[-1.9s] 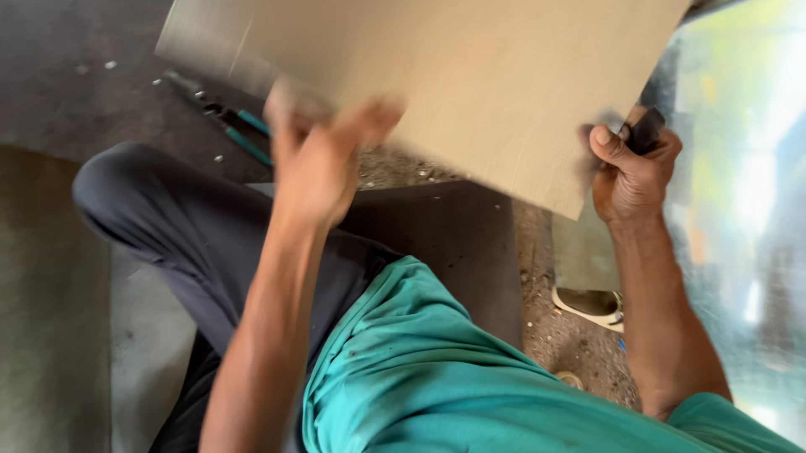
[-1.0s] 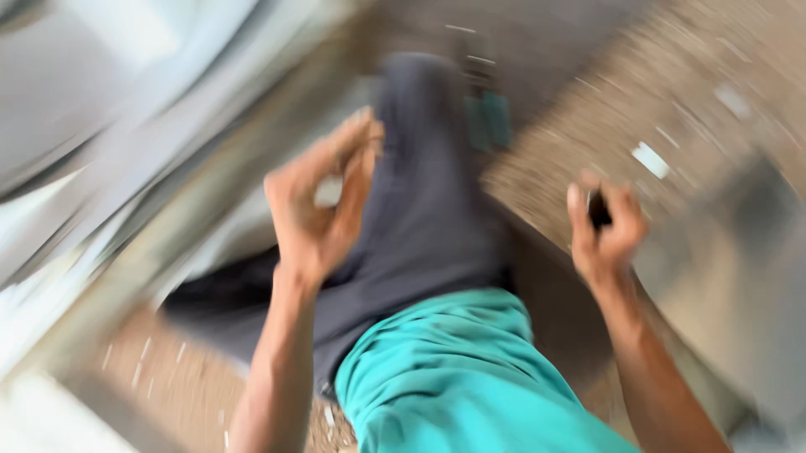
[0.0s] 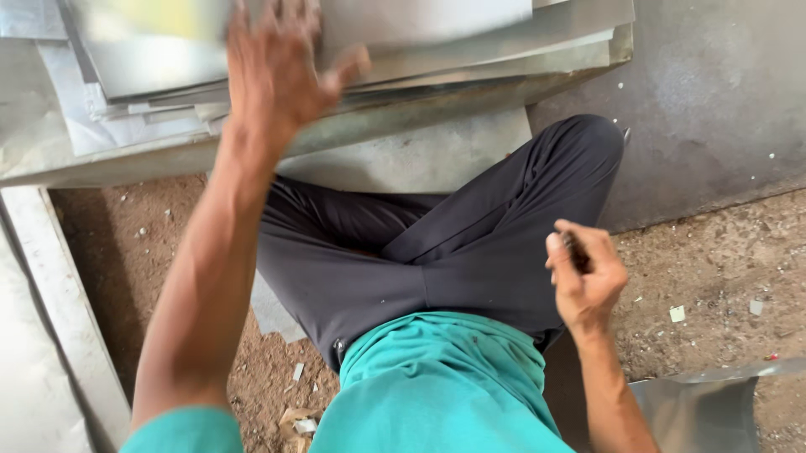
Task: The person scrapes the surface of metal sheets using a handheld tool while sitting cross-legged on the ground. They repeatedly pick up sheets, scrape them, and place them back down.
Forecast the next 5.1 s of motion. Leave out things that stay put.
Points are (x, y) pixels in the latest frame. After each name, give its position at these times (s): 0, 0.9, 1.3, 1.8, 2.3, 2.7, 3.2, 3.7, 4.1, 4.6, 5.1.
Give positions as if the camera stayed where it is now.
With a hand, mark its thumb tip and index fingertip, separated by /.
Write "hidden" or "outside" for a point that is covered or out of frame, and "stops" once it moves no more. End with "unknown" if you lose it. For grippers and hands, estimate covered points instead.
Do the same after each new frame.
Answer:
small dark metal scraper: (576, 252) (544, 60) (544, 113) (551, 229) (470, 184) (604, 163) (533, 183) (504, 64) (537, 203) (578, 153) (543, 162)
curved metal sheet: (327, 28) (306, 125) (307, 128) (318, 143) (315, 159) (309, 157) (293, 125) (266, 110) (262, 107) (291, 90) (264, 97)
left hand: (362, 92)/(313, 17) (388, 167)/(468, 107) (393, 170)/(473, 109) (398, 175)/(476, 97) (404, 193)/(474, 104) (404, 195)/(480, 101) (396, 193)/(471, 106) (339, 167)/(421, 107) (370, 181)/(426, 87) (468, 142)/(466, 47) (183, 187)/(280, 151)
right hand: (555, 237)/(558, 225) (548, 60)/(539, 58) (553, 99)/(525, 101) (533, 227)/(530, 228) (492, 171)/(495, 161) (620, 180)/(616, 153) (525, 176)/(537, 167) (512, 59)/(495, 56) (528, 204)/(529, 200) (569, 139)/(562, 135) (550, 123)/(513, 128)

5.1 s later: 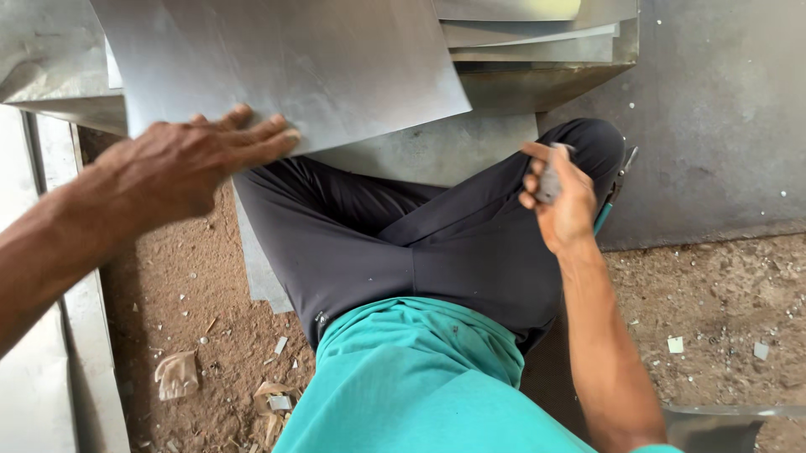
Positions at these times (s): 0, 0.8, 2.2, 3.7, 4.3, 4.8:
small dark metal scraper: (550, 179) (514, 132) (445, 116) (582, 139) (534, 170) (509, 165)
curved metal sheet: (283, 63) (291, 106) (274, 139) (304, 146) stops
left hand: (200, 156)/(296, 136) (298, 161)/(352, 119) (297, 188)/(349, 144) (352, 186)/(418, 124) (347, 191)/(413, 136) (332, 183)/(406, 123)
right hand: (560, 141)/(524, 143) (487, 124)/(494, 102) (435, 135)/(421, 128) (554, 103)/(557, 101) (535, 173)/(542, 156) (500, 148)/(504, 153)

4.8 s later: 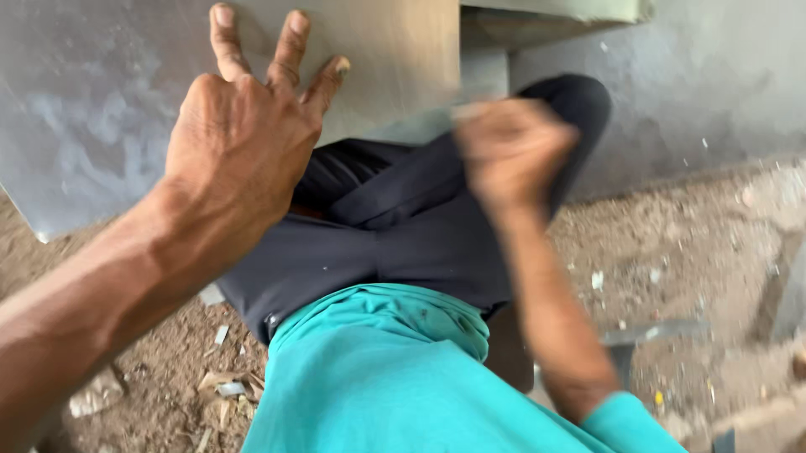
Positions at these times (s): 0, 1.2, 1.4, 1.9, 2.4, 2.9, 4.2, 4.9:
small dark metal scraper: (469, 113) (426, 195) (462, 111) (346, 69) (272, 16) (450, 145) hidden (561, 114)
curved metal sheet: (214, 82) (156, 89) (131, 104) (77, 79) outside outside (357, 39) (289, 53)
left hand: (254, 133)/(344, 52) (245, 161)/(301, 96) (220, 175)/(277, 118) (85, 258)/(158, 213) unknown
right hand: (460, 93)/(463, 98) (438, 160)/(421, 160) (451, 107)/(431, 114) (291, 94)/(337, 94) outside/(241, 1) (446, 121)/(419, 109) unknown

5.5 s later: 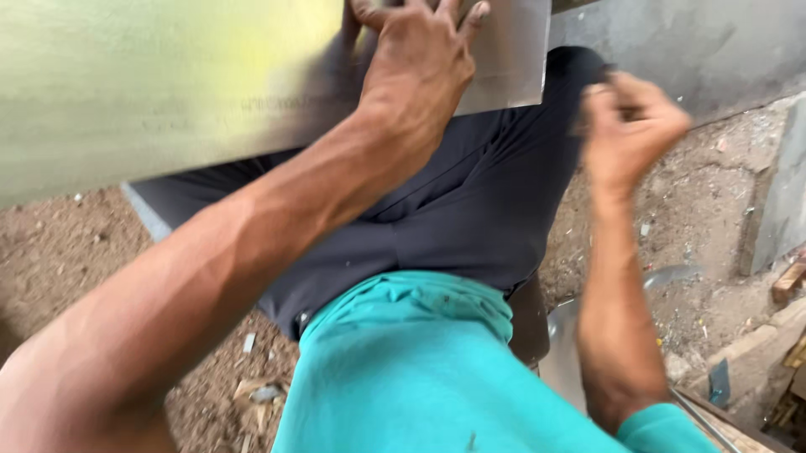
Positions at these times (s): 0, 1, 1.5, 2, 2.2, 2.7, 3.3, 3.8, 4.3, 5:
small dark metal scraper: (604, 98) (464, 136) outside (449, 138) (435, 185) (492, 104) (427, 60) (424, 42) (372, 2) (363, 177)
curved metal sheet: (264, 76) (258, 59) (306, 15) (228, 25) (240, 7) outside outside (124, 7) (143, 34) (162, 14)
left hand: (402, 106)/outside (412, 95)/outside (340, 86)/(416, 1) (307, 89)/(376, 10) (323, 102)/outside (388, 22)/outside (11, 85)/(118, 20) (185, 75)/(251, 12) (208, 76)/(262, 13) (210, 74)/(280, 18)
right hand: (576, 67)/(577, 59) (458, 128)/(471, 112) outside (478, 12)/(463, 8) (453, 187)/(440, 189) (489, 85)/(459, 85) (453, 7)/(394, 13) (418, 40)/(418, 12) (380, 5)/outside (378, 189)/(370, 183)

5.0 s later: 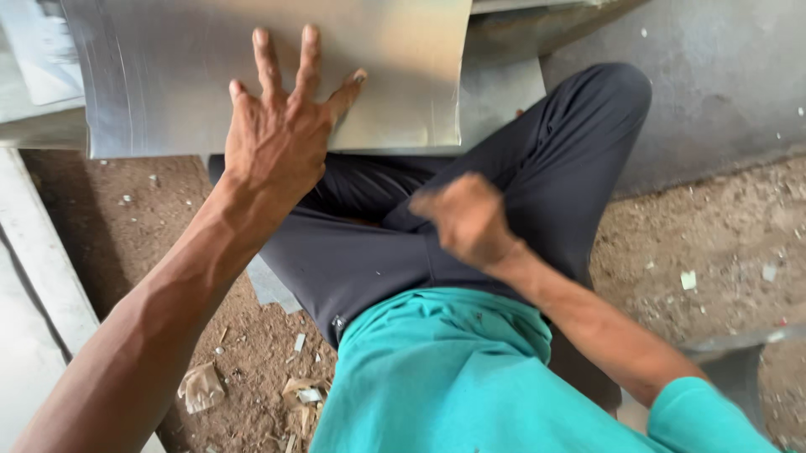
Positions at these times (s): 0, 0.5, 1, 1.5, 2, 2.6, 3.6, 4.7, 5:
small dark metal scraper: (422, 204) (491, 139) (532, 159) (493, 172) (525, 165) (502, 83) (472, 158) (618, 444) (570, 416)
curved metal sheet: (271, 73) (304, 64) (306, 53) (305, 59) (311, 57) (317, 46) (352, 70) outside (646, 435)
left hand: (301, 116)/(358, 69) (342, 121)/(396, 78) (335, 121)/(397, 84) (337, 118)/(400, 82) (320, 125)/(393, 83) (303, 121)/(389, 84) (215, 216)/(155, 167) (782, 369)/(791, 360) (547, 309)/(578, 307)
right hand: (436, 215)/(429, 210) (490, 151)/(496, 142) (523, 143)/(522, 133) (464, 165)/(468, 154) (529, 166)/(533, 156) (517, 93)/(491, 85) (435, 158)/(454, 171) (638, 419)/(641, 431) (575, 383)/(562, 383)

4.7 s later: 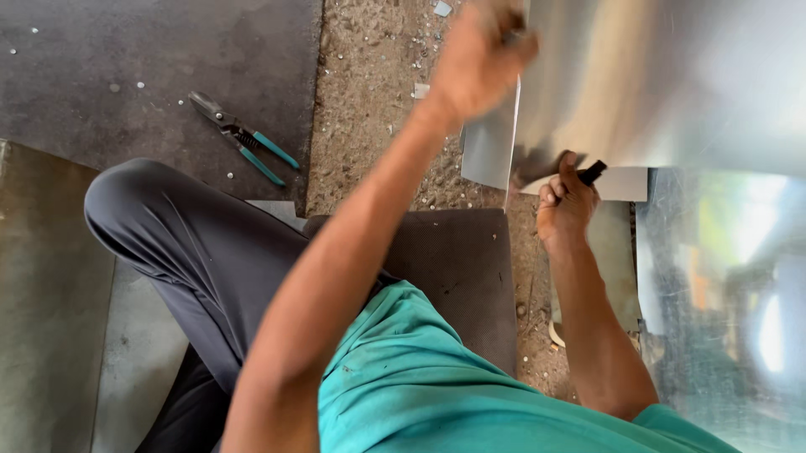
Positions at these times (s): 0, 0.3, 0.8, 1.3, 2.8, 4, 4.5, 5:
small dark metal scraper: (591, 172) (564, 193) (329, 205) (311, 154) hidden (289, 88) (268, 148) (113, 141)
curved metal sheet: (655, 82) (590, 142) (499, 208) stops
curved metal sheet: hidden hidden outside outside (95, 417) (115, 407) (115, 412) (91, 376)
left hand: (542, 30)/(537, 16) (439, 208)/(447, 176) outside outside (251, 282)/(157, 189) (242, 256)/(151, 171) (229, 254)/(170, 181) (198, 294)/(141, 209)
right hand: (573, 146)/(585, 147) (536, 178)/(533, 188) (298, 217)/(288, 219) (306, 162)/(290, 171) (151, 138)/(147, 161) (307, 92)/(289, 83) (255, 162)/(246, 147) (142, 122)/(130, 153)

